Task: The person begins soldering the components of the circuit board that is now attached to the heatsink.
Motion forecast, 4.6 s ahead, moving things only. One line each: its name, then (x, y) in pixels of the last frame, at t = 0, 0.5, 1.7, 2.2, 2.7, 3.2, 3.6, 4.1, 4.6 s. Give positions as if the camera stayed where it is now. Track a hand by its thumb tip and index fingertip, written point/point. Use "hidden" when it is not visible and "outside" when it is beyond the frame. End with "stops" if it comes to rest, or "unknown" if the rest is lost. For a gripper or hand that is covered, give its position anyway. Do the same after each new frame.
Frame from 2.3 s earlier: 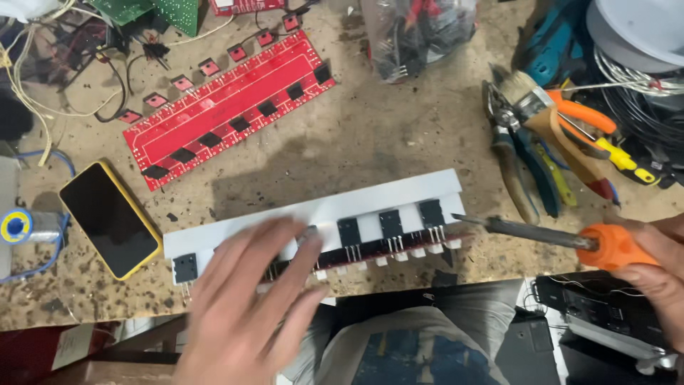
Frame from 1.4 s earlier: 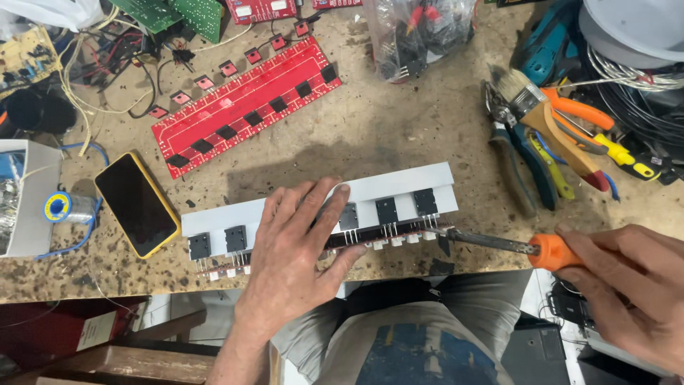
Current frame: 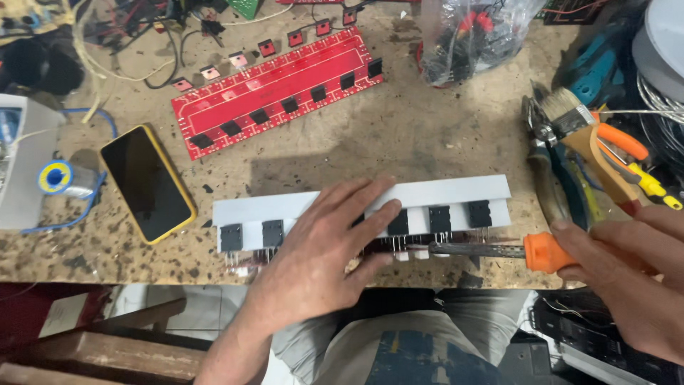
soldering iron with orange handle: (532, 252) (524, 252) (514, 241) (505, 237) (504, 237) (496, 238) stops
left hand: (391, 258)/(396, 207) (388, 250)/(391, 204) (383, 252)/(389, 205) (387, 253)/(392, 205) (388, 250)/(392, 203) (385, 248)/(394, 223) stops
right hand: (557, 272)/(557, 227) (568, 272)/(557, 214) (553, 260)/(562, 234) (533, 246)/(566, 231) (546, 255)/(563, 224) (541, 263)/(567, 214) (531, 262)/(565, 221) (532, 262)/(575, 224) (547, 266)/(563, 223)

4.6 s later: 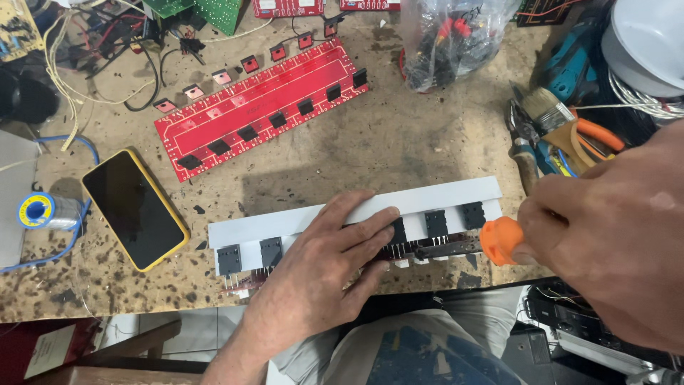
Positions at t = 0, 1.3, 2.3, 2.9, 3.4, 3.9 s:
soldering iron with orange handle: (491, 242) (489, 240) (601, 184) (539, 178) (540, 188) (601, 252)
left hand: (386, 262)/(393, 231) (389, 265)/(396, 244) (396, 268)/(401, 244) (400, 278)/(400, 236) (388, 273)/(402, 246) (434, 274)/(433, 219)
right hand: (542, 263)/(553, 219) (531, 263)/(554, 207) (646, 199)/(628, 174) (516, 219)/(517, 189) (526, 217)/(550, 232) (644, 271)/(630, 224)

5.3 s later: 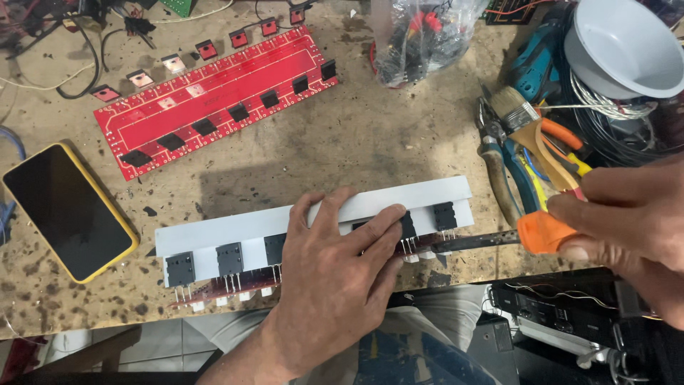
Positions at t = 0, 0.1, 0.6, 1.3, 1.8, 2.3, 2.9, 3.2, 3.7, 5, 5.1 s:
soldering iron with orange handle: (527, 233) (525, 233) (519, 236) (515, 239) (515, 239) (589, 220) (584, 206) (520, 183) (561, 252) (522, 247) (532, 248)
left hand: (399, 254)/(397, 229) (399, 253)/(401, 224) (403, 252)/(401, 234) (408, 256)/(406, 236) (408, 256)/(407, 235) (412, 257)/(408, 237) (404, 272)/(405, 206) (390, 277)/(393, 213) (397, 276)/(411, 229) (394, 264)/(402, 236) (397, 265)/(402, 233)
right hand: (560, 249)/(546, 203) (555, 255)/(546, 207) (561, 253)/(548, 214) (555, 247)/(550, 205) (558, 251)/(549, 202) (643, 242)/(628, 188) (601, 228)/(603, 211) (494, 219)/(493, 191) (576, 276)/(583, 229) (566, 268)/(551, 220) (572, 264)/(559, 216)

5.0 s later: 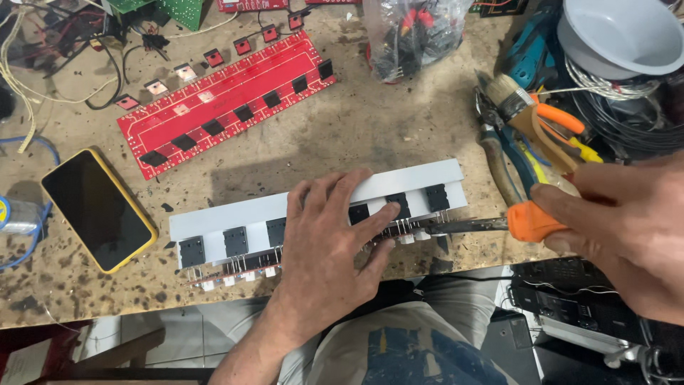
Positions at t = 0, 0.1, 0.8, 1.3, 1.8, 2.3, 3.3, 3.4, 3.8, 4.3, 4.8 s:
soldering iron with orange handle: (515, 222) (523, 221) (564, 221) (558, 220) (551, 217) (545, 220) (544, 223) (542, 224) (568, 225) (617, 215) (569, 197)
left hand: (388, 239)/(393, 212) (391, 240)/(394, 209) (435, 230)/(449, 188) (441, 224)/(452, 186) (439, 226)/(452, 189) (440, 226)/(453, 190) stops
right hand: (559, 239)/(542, 194) (562, 234)/(547, 188) (606, 235)/(585, 182) (599, 236)/(584, 190) (588, 232)/(582, 182) (585, 246)/(570, 178) (583, 247)/(579, 185) (586, 259)/(570, 191) (606, 245)/(601, 185) (650, 239)/(643, 187) (587, 224)/(583, 189)

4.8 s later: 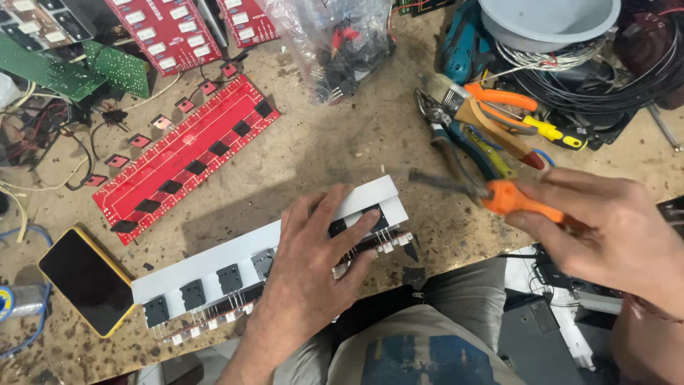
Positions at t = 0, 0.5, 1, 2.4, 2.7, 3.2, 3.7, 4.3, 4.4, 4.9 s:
soldering iron with orange handle: (495, 195) (511, 225) (494, 221) (478, 217) (478, 216) (553, 167) (423, 142) (427, 156) (449, 157) (440, 187)
left hand: (371, 249)/(374, 216) (370, 249)/(373, 216) (368, 250)/(371, 217) (369, 251)/(373, 219) (370, 251)/(373, 218) (370, 248)/(374, 220) (369, 247)/(374, 217) (383, 257)/(384, 212) (381, 254)/(382, 213) (372, 250)/(372, 209)
right hand: (516, 220)/(507, 183) (546, 246)/(528, 191) (535, 238)/(512, 182) (524, 229)/(498, 174) (524, 233)/(496, 173) (553, 174)/(551, 170) (403, 184)/(394, 166) (409, 189)/(400, 172) (427, 194)/(420, 174) (410, 234)/(400, 183)

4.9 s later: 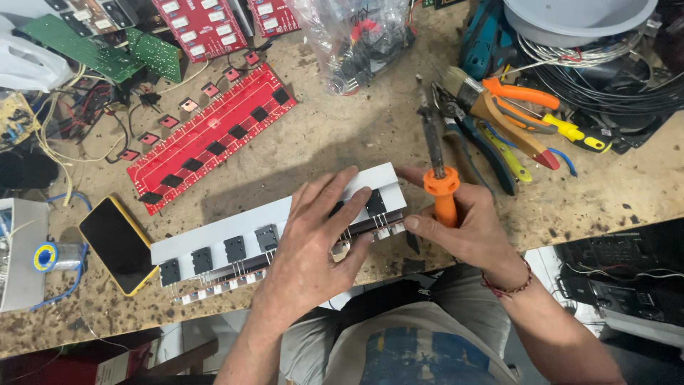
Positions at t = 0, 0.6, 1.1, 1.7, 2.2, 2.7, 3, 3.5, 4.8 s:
soldering iron with orange handle: (440, 179) (555, 202) (525, 216) (518, 215) (500, 216) (481, 213) (471, 213) (473, 215) (477, 218)
left hand: (368, 234)/(369, 195) (369, 234)/(365, 202) (361, 231)/(355, 200) (358, 229)/(355, 198) (358, 229)/(356, 199) (358, 227)/(358, 204) (357, 227)/(358, 194) (361, 236)/(367, 196) (360, 204)/(375, 213)
right hand: (407, 222)/(402, 173) (594, 226)/(586, 191) (561, 229)/(552, 190) (556, 227)/(546, 194) (535, 232)/(535, 194) (507, 222)/(517, 187) (502, 213)/(516, 195) (519, 215)/(520, 188) (525, 235)/(513, 183)

